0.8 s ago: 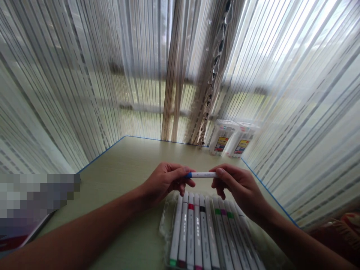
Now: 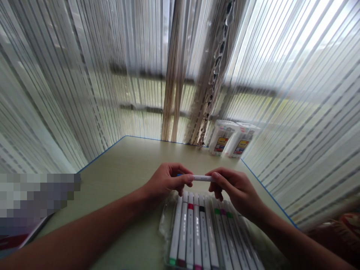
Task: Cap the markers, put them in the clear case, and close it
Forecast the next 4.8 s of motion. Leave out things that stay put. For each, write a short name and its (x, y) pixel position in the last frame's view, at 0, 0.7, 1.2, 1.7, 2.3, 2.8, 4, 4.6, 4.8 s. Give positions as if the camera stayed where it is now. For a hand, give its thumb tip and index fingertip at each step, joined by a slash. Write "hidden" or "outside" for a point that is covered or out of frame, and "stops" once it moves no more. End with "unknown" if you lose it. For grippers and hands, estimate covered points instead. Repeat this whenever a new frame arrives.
white marker with blue ends: (200, 178) (205, 183) (206, 186) (208, 187) (212, 181) (211, 178) (206, 189) (210, 204) (209, 194)
left hand: (197, 178)/(193, 178) (197, 181)/(197, 183) (203, 189)/(203, 187) (199, 183)/(201, 183) (200, 185)/(200, 184) (199, 182)/(198, 182) (197, 181)/(197, 183) (201, 198)/(203, 199) (199, 187)/(199, 189)
right hand: (213, 176)/(207, 179) (208, 185)/(205, 186) (206, 192)/(202, 190) (206, 192)/(203, 189) (214, 180)/(215, 177) (217, 173)/(214, 174) (209, 186)/(210, 196) (206, 188)/(209, 200) (207, 188)/(209, 200)

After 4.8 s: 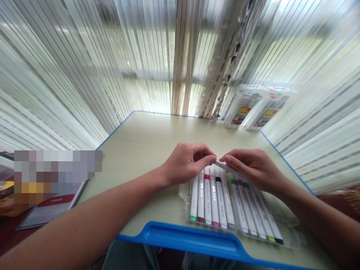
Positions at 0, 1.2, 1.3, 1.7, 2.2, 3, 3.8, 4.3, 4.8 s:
white marker with blue ends: (226, 167) (224, 155) (224, 157) (224, 159) (224, 158) (220, 151) (221, 155) (221, 162) (221, 166)
left hand: (217, 160)/(215, 162) (218, 160)/(216, 160) (219, 162)/(216, 163) (218, 161)/(215, 163) (216, 161)/(219, 157) (211, 146)/(212, 154) (211, 153)/(213, 154) (213, 161)/(214, 164) (217, 167)/(217, 169)
right hand: (225, 161)/(225, 171) (230, 155)/(226, 152) (229, 157)/(226, 155) (227, 158)/(225, 159) (223, 164)/(218, 158) (236, 149)/(226, 149) (228, 155)/(225, 159) (225, 161)/(225, 169) (221, 167)/(216, 168)

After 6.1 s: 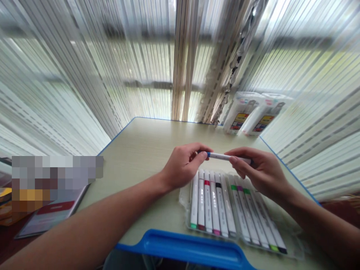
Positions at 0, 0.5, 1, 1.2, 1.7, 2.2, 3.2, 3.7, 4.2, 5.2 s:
white marker with blue ends: (224, 157) (223, 149) (223, 165) (222, 159) (224, 168) (220, 150) (226, 150) (226, 169) (227, 164) (226, 169)
left hand: (209, 155)/(214, 155) (200, 142)/(206, 145) (221, 168)/(219, 167) (212, 157)/(216, 157) (224, 171)/(222, 169) (207, 149)/(211, 148) (205, 144)/(213, 148) (227, 172)/(223, 169) (221, 165)/(222, 167) (226, 173)/(224, 169)
right hand: (230, 160)/(226, 158) (241, 150)/(231, 148) (224, 168)/(224, 166) (232, 159)/(226, 157) (222, 172)/(223, 169) (239, 149)/(231, 147) (243, 146)/(230, 146) (224, 173)/(224, 170) (230, 164)/(227, 162) (226, 172)/(226, 170)

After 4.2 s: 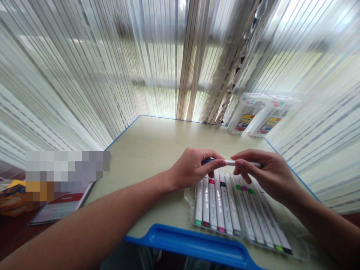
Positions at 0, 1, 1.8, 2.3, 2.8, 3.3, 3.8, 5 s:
left hand: (227, 163)/(227, 166) (231, 171)/(229, 168) (227, 163)/(224, 162) (224, 160)/(223, 163) (231, 170)/(226, 169) (233, 170)/(229, 170) (224, 158)/(225, 155) (218, 155)/(217, 163)
right hand: (236, 163)/(232, 161) (231, 170)/(230, 169) (239, 158)/(232, 159) (238, 159)/(233, 161) (232, 168)/(232, 169) (232, 171)/(228, 167) (234, 164)/(232, 159) (235, 161)/(231, 160)

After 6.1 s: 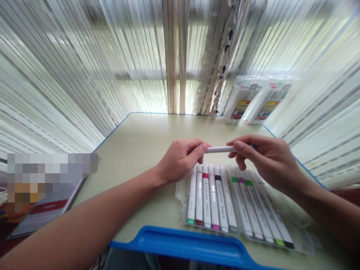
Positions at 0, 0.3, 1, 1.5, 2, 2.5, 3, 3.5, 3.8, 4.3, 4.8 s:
white marker with blue ends: (223, 149) (226, 147) (228, 157) (233, 165) (235, 168) (233, 163) (226, 154) (229, 155) (234, 160) (233, 163) (224, 146)
left hand: (209, 148)/(213, 154) (207, 141)/(220, 145) (219, 161)/(243, 151) (227, 176)/(256, 167) (225, 174)/(255, 161) (223, 171)/(250, 156) (220, 162)/(225, 157) (209, 157)/(215, 154) (211, 161)/(218, 158) (214, 163)/(220, 159) (205, 154)/(201, 151)
right hand: (235, 146)/(228, 147) (232, 145)/(227, 153) (230, 147)/(220, 152) (230, 148)/(219, 151) (229, 149)/(218, 153) (228, 151)/(219, 158) (237, 137)/(233, 137) (245, 174)/(253, 156) (254, 174)/(254, 156) (257, 177)/(252, 161) (245, 149)/(240, 141)

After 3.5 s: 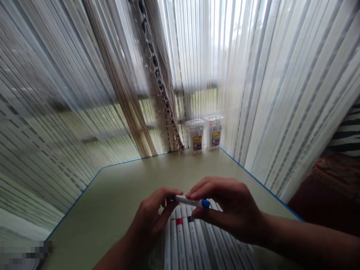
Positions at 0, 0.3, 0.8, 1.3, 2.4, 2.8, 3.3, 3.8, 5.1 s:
white marker with blue ends: (187, 200) (190, 205) (190, 208) (185, 190) (187, 199) (191, 209) (244, 195) (241, 215) hidden
left hand: (176, 204)/(182, 199) (179, 208)/(184, 203) (182, 210)/(186, 203) (173, 202)/(171, 198) (174, 202)/(179, 193) (165, 194)/(177, 190) (164, 192)/(172, 195) (167, 191)/(173, 195) (166, 209)/(173, 208)
right hand: (196, 221)/(192, 204) (196, 222)/(192, 205) (200, 224)/(192, 210) (194, 193)/(191, 185) (191, 203)/(187, 201) (200, 214)/(189, 202) (239, 191)/(227, 174) (239, 219)/(227, 200) (176, 216)/(164, 216)

